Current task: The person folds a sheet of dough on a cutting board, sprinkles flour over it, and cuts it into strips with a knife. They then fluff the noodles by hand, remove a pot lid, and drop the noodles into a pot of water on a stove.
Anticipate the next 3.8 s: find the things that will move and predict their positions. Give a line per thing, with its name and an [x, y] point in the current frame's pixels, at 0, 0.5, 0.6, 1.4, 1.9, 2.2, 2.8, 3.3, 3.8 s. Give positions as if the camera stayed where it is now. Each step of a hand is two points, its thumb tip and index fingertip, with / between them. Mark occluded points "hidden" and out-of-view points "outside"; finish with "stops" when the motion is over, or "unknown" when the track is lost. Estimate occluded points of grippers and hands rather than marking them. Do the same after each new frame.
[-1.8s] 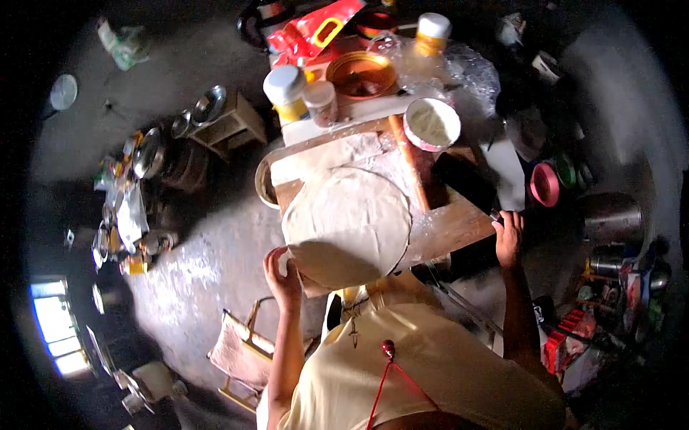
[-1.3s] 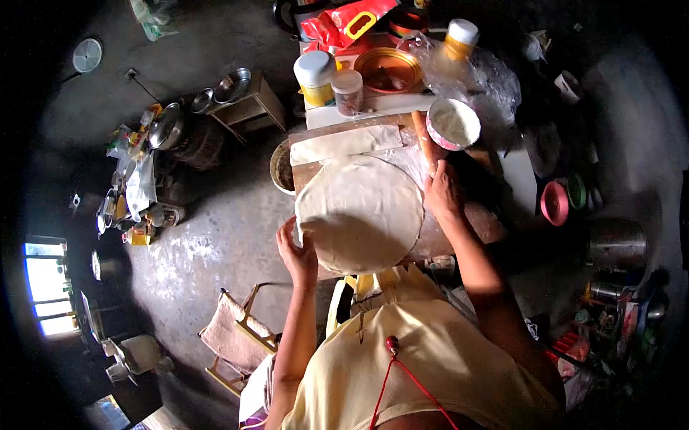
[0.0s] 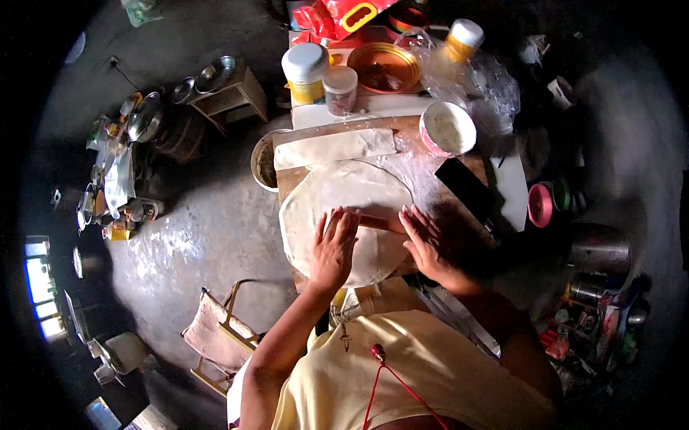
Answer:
wooden rolling pin: [377, 223] [358, 194] [359, 194] [362, 258] [361, 241] [365, 252] [349, 272] [356, 273] [365, 202]
left hand: [351, 240]/[353, 212] [336, 188]/[322, 162] [337, 190]/[323, 166] [337, 273]/[328, 245] [328, 233]/[312, 207] [339, 252]/[328, 224] [328, 288]/[316, 266] [330, 293]/[329, 272] [348, 183]/[324, 153]
right hand: [407, 245]/[405, 214] [362, 175]/[364, 132] [365, 178]/[366, 135] [372, 239]/[372, 203] [366, 207]/[366, 169] [377, 228]/[385, 188] [367, 274]/[362, 239] [385, 277]/[380, 255] [382, 181]/[393, 139]

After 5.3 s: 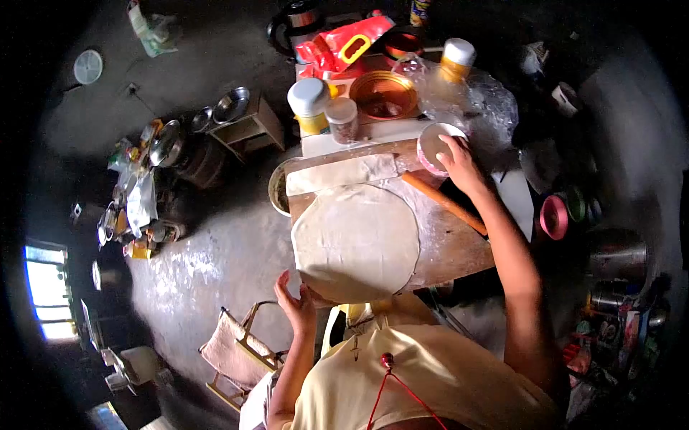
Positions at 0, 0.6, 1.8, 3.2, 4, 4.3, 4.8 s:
left hand: [301, 288]/[287, 274] [299, 309]/[293, 298] [295, 257]/[291, 245] [291, 267]/[297, 256] [284, 258]/[293, 249] [282, 262]/[291, 254] [289, 277]/[296, 269]
right hand: [442, 154]/[443, 137] [422, 165]/[423, 162] [328, 254]/[319, 248] [342, 218]/[369, 192] [300, 244]/[308, 214] [349, 300]/[342, 274] [322, 281]/[323, 250]

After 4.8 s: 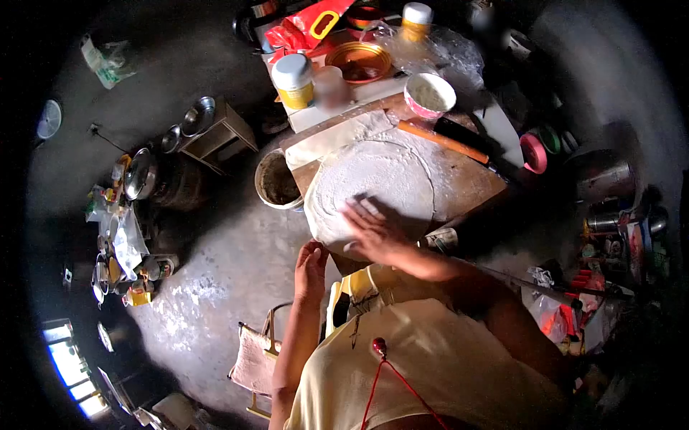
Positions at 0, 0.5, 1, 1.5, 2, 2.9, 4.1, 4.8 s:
round dough sheet: [369, 200] [369, 198] [367, 199] [371, 198] [371, 196] [371, 177] [362, 171] [373, 196]
left hand: [314, 250]/[318, 241] [320, 253]/[320, 243] [331, 258]/[327, 249] [363, 259]/[369, 262] [368, 252]/[376, 259] [355, 206]/[366, 212] [332, 220]/[332, 210] [331, 209]/[324, 200]
right hand: [350, 242]/[344, 208] [390, 261]/[366, 237] [396, 182]/[387, 164] [404, 242]/[389, 224] [385, 228]/[386, 219] [411, 194]/[403, 190] [415, 172]/[409, 167] [392, 176]/[390, 158]

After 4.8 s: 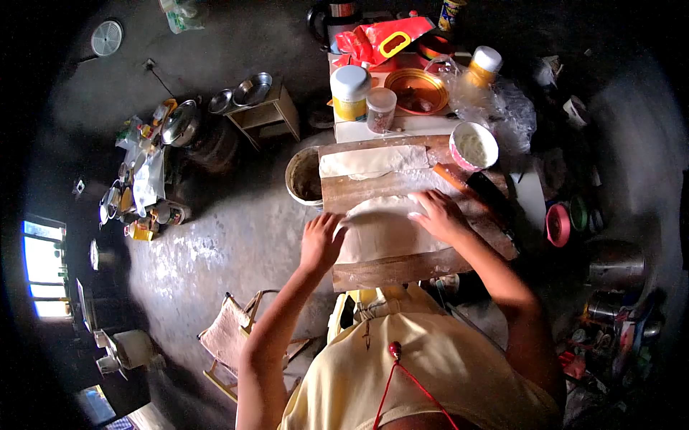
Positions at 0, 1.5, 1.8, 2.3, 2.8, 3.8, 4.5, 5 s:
left hand: [345, 229]/[341, 218] [332, 227]/[331, 215] [329, 253]/[326, 236] [326, 251]/[327, 239] [333, 233]/[330, 224] [353, 251]/[362, 250] [357, 202]/[352, 198] [346, 167]/[341, 155]
right hand: [412, 215]/[416, 198] [437, 209]/[430, 194] [336, 251]/[334, 223] [375, 259]/[392, 232] [441, 228]/[443, 209] [413, 251]/[415, 247] [417, 201]/[419, 191] [404, 160]/[403, 148]

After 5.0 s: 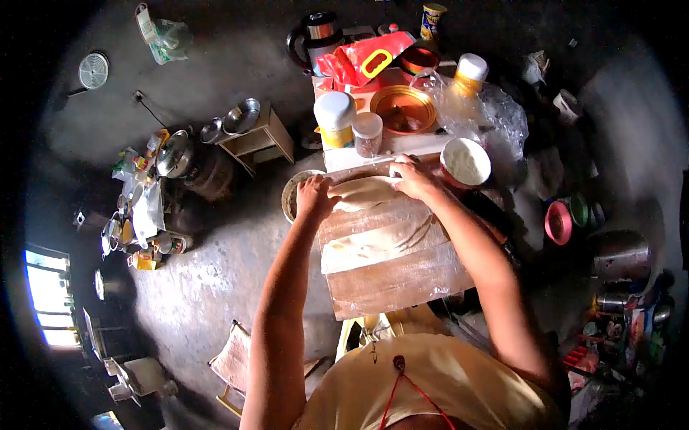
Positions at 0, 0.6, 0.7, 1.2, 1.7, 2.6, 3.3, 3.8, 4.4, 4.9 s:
black cleaver: [491, 215] [491, 215] [491, 215] [491, 215] [491, 215] [491, 215] [488, 222] [530, 253] [474, 230] [471, 229]
round dough sheet: [383, 242] [383, 242] [383, 242] [383, 242] [383, 242] [383, 242] [384, 258] [384, 255] [374, 259] [374, 259]
long folded dough strip: [364, 191] [380, 243] [379, 243] [379, 237] [366, 217] [369, 201] stops
left hand: [337, 198]/[332, 186] [345, 247]/[343, 245] [345, 250]/[343, 249] [342, 245]/[335, 243] [336, 220]/[334, 222] [346, 245]/[341, 233] [352, 247]/[339, 242] [339, 265]/[335, 263] [303, 283]/[302, 279] [229, 316]/[233, 313]
right hand: [395, 185]/[393, 172] [418, 233]/[418, 224] [416, 235]/[417, 224] [421, 226]/[424, 216] [406, 206]/[409, 200] [492, 236]/[490, 227] [527, 260]/[532, 251] [556, 299]/[560, 290] [501, 261]/[503, 250] [369, 241]/[359, 216]

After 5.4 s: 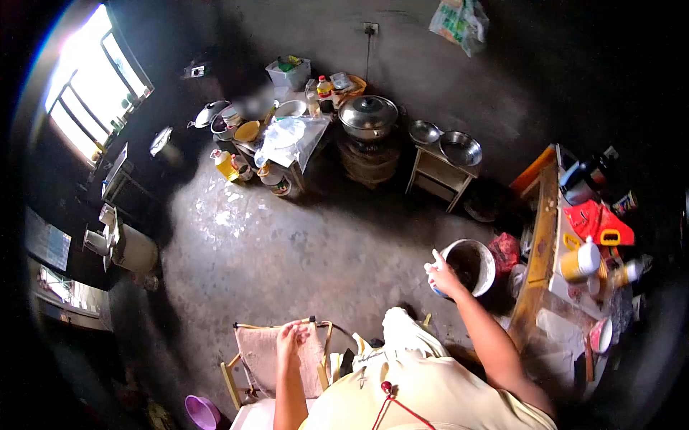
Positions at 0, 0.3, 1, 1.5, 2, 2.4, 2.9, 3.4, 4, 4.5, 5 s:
left hand: [295, 326]/[298, 322] [290, 281]/[292, 280] [316, 206]/[319, 208] [316, 199]/[318, 203] [309, 191]/[311, 193] [344, 188]/[345, 190] [495, 323]/[495, 323] [541, 363]/[547, 358] [564, 364]/[560, 355] [569, 375]/[575, 371] [563, 363]/[566, 363]
right hand: [425, 266]/[435, 250] [383, 201]/[395, 193] [364, 158]/[371, 158] [361, 164]/[368, 162] [394, 216]/[397, 215] [444, 273]/[446, 267] [535, 390]/[541, 386] [546, 413]/[554, 408] [575, 395]/[584, 390] [571, 403]/[572, 399] [566, 404]/[564, 404]

